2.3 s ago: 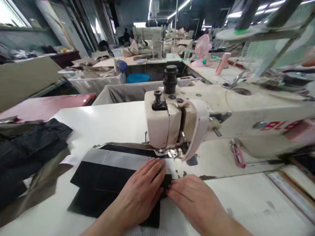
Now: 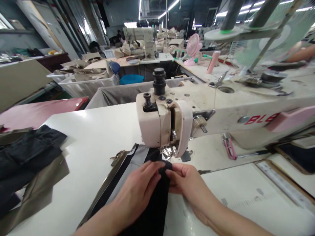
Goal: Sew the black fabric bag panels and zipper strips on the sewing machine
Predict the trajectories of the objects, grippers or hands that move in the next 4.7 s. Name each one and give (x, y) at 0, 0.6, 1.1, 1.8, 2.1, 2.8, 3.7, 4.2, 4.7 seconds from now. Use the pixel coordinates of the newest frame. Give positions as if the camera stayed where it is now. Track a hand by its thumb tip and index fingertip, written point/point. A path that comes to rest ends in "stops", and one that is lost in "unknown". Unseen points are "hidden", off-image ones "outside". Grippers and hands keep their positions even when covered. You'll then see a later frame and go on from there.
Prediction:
black fabric bag panel with gray stripe and zipper: (130, 187) (141, 196) (137, 177) (139, 180) (139, 187) (139, 192) (137, 154) (133, 139) (123, 184)
left hand: (159, 177)/(167, 171) (159, 158)/(159, 162) (153, 179)/(159, 165) (159, 225)/(159, 210) (164, 226)/(174, 219) outside (146, 180)/(162, 176) (148, 159)/(158, 154) (164, 194)/(164, 185)
right hand: (163, 170)/(160, 172) (164, 189)/(158, 177) (171, 196)/(165, 184) (173, 212)/(170, 186) (170, 224)/(171, 191) (180, 230)/(170, 231) (173, 180)/(162, 175) (176, 180)/(163, 168) (184, 207)/(172, 192)

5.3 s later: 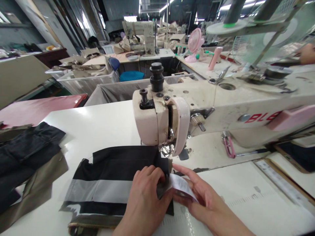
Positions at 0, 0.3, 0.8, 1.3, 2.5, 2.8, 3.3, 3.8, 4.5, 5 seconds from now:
black fabric bag panel with gray stripe and zipper: (118, 184) (118, 184) (116, 184) (118, 180) (118, 180) (118, 180) (119, 179) (119, 176) (117, 172) (117, 172)
left hand: (165, 188)/(163, 189) (166, 187)/(164, 190) (160, 188)/(163, 192) (138, 163)/(140, 163) (153, 177)/(161, 173) (161, 188)/(171, 167) (168, 195)/(173, 169) (164, 160)/(164, 160) (155, 152)/(157, 157) (156, 162)/(158, 152)
right hand: (182, 203)/(172, 167) (184, 197)/(174, 174) (168, 178)/(168, 175) (170, 179)/(157, 170) (169, 174)/(168, 179) (168, 168)/(164, 173) (171, 167)/(170, 175) (169, 168)/(165, 169) (166, 169)/(163, 175) (167, 177)/(165, 159)

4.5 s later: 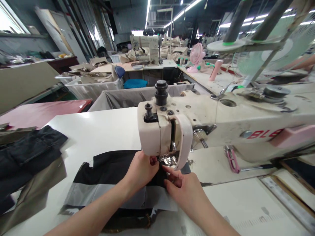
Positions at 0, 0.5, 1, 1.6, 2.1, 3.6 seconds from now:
black fabric bag panel with gray stripe and zipper: (116, 182) (116, 182) (114, 183) (115, 184) (116, 184) (115, 174)
left hand: (156, 162)/(157, 167) (156, 174)/(159, 163) (157, 201)/(157, 188) (157, 196)/(165, 197) (162, 206)/(171, 201) (160, 207)/(167, 179)
right hand: (167, 181)/(163, 188) (167, 190)/(165, 170) (163, 206)/(165, 177) (166, 201)/(166, 179) (170, 202)/(169, 181) (168, 190)/(162, 190)

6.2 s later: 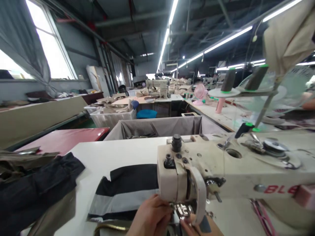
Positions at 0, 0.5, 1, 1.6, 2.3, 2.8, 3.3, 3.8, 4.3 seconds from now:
black fabric bag panel with gray stripe and zipper: (129, 195) (131, 206) (135, 224) outside outside (121, 233) outside outside outside

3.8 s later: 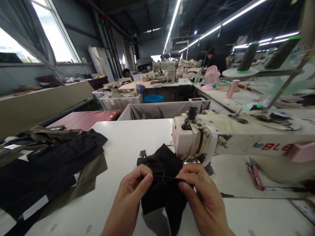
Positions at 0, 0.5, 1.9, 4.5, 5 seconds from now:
black fabric bag panel with gray stripe and zipper: (162, 184) (169, 186) (144, 210) hidden (141, 174)
left hand: (153, 175)/(150, 189) (158, 175)/(156, 186) (167, 180)/(165, 181) unknown
right hand: (182, 183)/(176, 183) (190, 181)/(181, 176) (173, 213)/(174, 198) (185, 203)/(177, 176) (169, 194)/(162, 191)

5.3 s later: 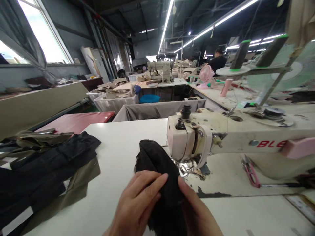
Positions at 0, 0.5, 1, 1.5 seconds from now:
black fabric bag panel with gray stripe and zipper: (160, 180) (162, 181) (151, 186) (147, 184)
left hand: (147, 183)/(154, 165) (154, 194)/(163, 189) (141, 188)/(145, 187) (128, 182)/(129, 182)
right hand: (177, 182)/(158, 176) (167, 201)/(160, 200) unknown

